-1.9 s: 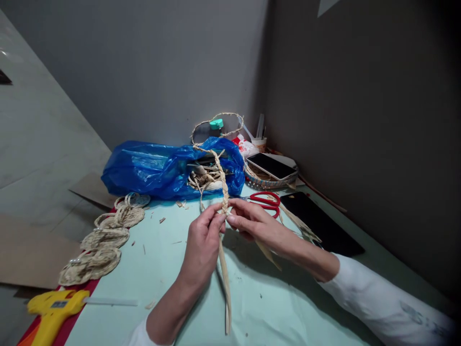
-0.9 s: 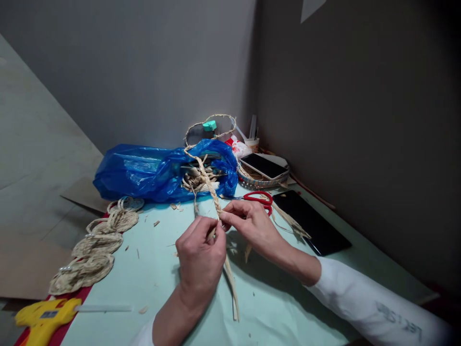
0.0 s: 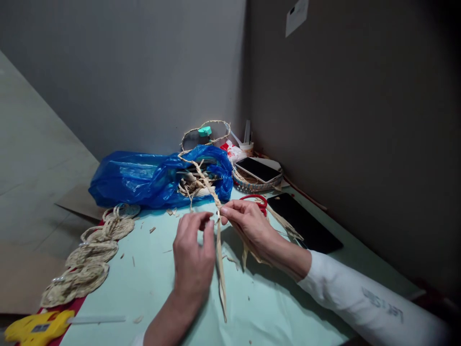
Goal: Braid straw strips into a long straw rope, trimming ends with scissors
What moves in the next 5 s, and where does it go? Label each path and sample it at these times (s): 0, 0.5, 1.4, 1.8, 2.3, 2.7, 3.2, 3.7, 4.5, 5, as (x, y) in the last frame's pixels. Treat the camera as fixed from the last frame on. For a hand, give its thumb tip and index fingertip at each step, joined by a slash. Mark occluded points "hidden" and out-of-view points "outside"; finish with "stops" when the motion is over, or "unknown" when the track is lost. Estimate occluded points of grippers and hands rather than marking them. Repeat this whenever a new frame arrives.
braided straw rope: (213, 194) (207, 198) (205, 199) (208, 199) (208, 196) (208, 196) (198, 190) (188, 187) (193, 188) (201, 189)
red-handled scissors: (253, 202) (253, 202) (253, 202) (253, 202) (253, 202) (253, 202) (240, 207) (234, 199) (225, 227) (226, 224)
left hand: (215, 223)/(218, 219) (215, 219)/(218, 218) (213, 220)/(215, 215) (215, 222)/(217, 215) (216, 222)/(214, 222) (216, 221)/(212, 226) (207, 213)/(207, 225) (196, 208)/(198, 216) (203, 213)/(198, 212) (210, 220)/(205, 216)
right hand: (221, 210)/(224, 221) (219, 217)/(218, 209) (216, 231)/(217, 237) (217, 237)/(212, 237) (217, 222)/(222, 223) (224, 213)/(226, 218) (250, 208)/(246, 208) (234, 210)/(230, 192) (218, 231)/(217, 217) (228, 227)/(217, 212)

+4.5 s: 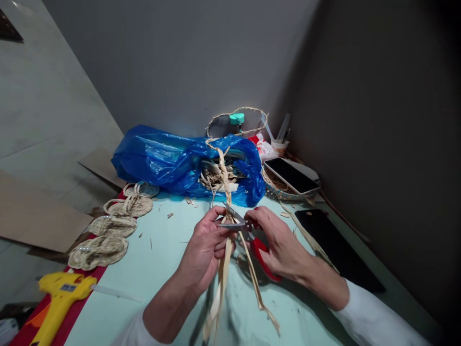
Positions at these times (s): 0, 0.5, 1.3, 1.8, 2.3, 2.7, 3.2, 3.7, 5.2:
braided straw rope: (227, 188) (236, 192) (237, 198) (235, 199) (225, 187) (221, 182) (224, 183) (233, 189) (235, 195)
red-handled scissors: (254, 237) (256, 236) (258, 235) (259, 235) (281, 223) (267, 257) (264, 257) (251, 258) (247, 263)
left hand: (237, 222)/(228, 216) (244, 231)/(235, 222) (248, 238)/(244, 227) (249, 239)/(242, 231) (225, 213)/(223, 214) (219, 210)/(219, 207) (221, 212)/(217, 201) (228, 217)/(221, 209) (234, 220)/(229, 213)
right hand: (245, 240)/(245, 224) (255, 237)/(247, 220) (259, 236)/(245, 217) (262, 236)/(251, 229) (257, 222)/(258, 225) (245, 257)/(255, 277) (241, 251)/(250, 273) (229, 246)/(235, 267) (228, 250)/(237, 266)

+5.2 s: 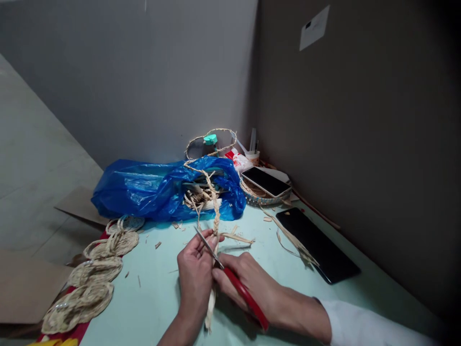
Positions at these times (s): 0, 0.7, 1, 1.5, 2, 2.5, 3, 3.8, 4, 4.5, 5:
braided straw rope: (216, 211) (212, 208) (216, 209) (227, 206) (225, 206) (221, 209) (222, 211) (223, 208) (219, 213) (216, 217) (216, 219)
red-handled scissors: (230, 276) (247, 208) (246, 211) (256, 219) stops
left hand: (217, 236)/(213, 230) (219, 234)/(213, 229) (223, 237)/(220, 232) (234, 239)/(232, 247) (230, 241)/(229, 246) (223, 236)/(223, 235) (221, 238)/(226, 240) (227, 244)/(231, 235) (231, 239)/(233, 245) (220, 243)/(224, 253) (226, 247)/(227, 250)
right hand: (213, 267)/(224, 282) (252, 218)/(247, 208) (246, 218)/(243, 213) (227, 224)/(231, 232) (224, 233)/(230, 240) (222, 238)/(225, 247) (227, 234)/(235, 253) (229, 232)/(235, 247) (229, 235)/(232, 247) (237, 252)/(233, 253) (230, 267)/(223, 263)

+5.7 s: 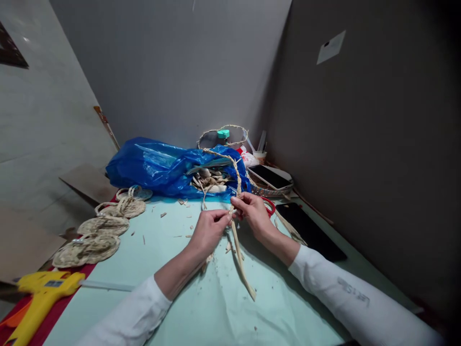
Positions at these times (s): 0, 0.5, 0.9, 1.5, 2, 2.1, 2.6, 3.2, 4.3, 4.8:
braided straw rope: (238, 185) (226, 189) (224, 195) (226, 192) (224, 191) (223, 192) (216, 194) (222, 197) (226, 188) (222, 188)
left hand: (235, 216)/(238, 223) (224, 215)/(227, 215) (223, 218)/(221, 217) (227, 235)/(235, 230) (228, 215)/(229, 217) (231, 216)/(229, 221) (222, 219)/(221, 227) (229, 225)/(232, 227) (221, 212)/(225, 212) (218, 213)/(215, 208)
right hand: (231, 197)/(239, 207) (219, 215)/(222, 221) (226, 214)/(231, 225) (228, 212)/(231, 222) (226, 210)/(230, 222) (226, 213)/(225, 220) (230, 228)/(228, 231) (230, 206)/(228, 210) (216, 210)/(216, 215) (219, 210)/(227, 226)

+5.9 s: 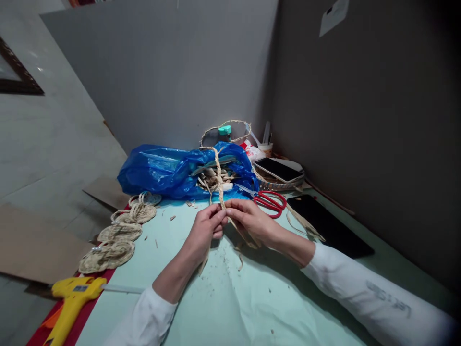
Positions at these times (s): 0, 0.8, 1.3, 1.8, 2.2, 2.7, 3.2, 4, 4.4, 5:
braided straw rope: (220, 186) (215, 189) (227, 184) (237, 179) (224, 182) (228, 185) (229, 182) (224, 187) (215, 187) (227, 191)
left hand: (231, 209)/(228, 215) (221, 215)/(225, 218) (229, 217)/(225, 230) (231, 213)/(233, 227) (221, 209)/(225, 214) (218, 213)/(222, 217) (237, 228)/(240, 227) (224, 214)/(225, 224) (217, 215)/(222, 222) (230, 216)/(230, 224)
right hand: (224, 211)/(222, 215) (228, 239)/(220, 235) (227, 204)/(230, 211) (231, 194)/(238, 206) (216, 215)/(221, 219) (226, 207)/(228, 222) (227, 204)/(229, 214) (227, 215)/(223, 211) (228, 221)/(228, 223) (229, 198)/(233, 207)

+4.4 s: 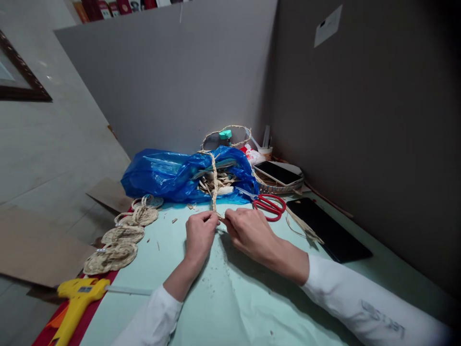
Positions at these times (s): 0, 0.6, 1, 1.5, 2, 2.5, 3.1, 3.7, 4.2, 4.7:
braided straw rope: (215, 190) (227, 194) (242, 195) (229, 192) (230, 190) (234, 187) (225, 188) (218, 190) (219, 191) (236, 199)
left hand: (217, 217)/(222, 225) (230, 218)/(230, 226) (239, 221)/(241, 231) (226, 217)/(227, 214) (223, 218)/(220, 222) (231, 219)/(229, 231) (227, 214)/(228, 217) (219, 215)/(222, 227) (224, 216)/(225, 222) (241, 226)/(240, 238)
right hand: (229, 224)/(228, 226) (230, 201)/(233, 210) (234, 196)/(240, 209) (217, 220)/(219, 219) (224, 214)/(231, 230) (228, 208)/(226, 217) (226, 211)/(229, 215) (235, 222)/(230, 222) (221, 243)/(221, 243) (234, 194)/(239, 203)

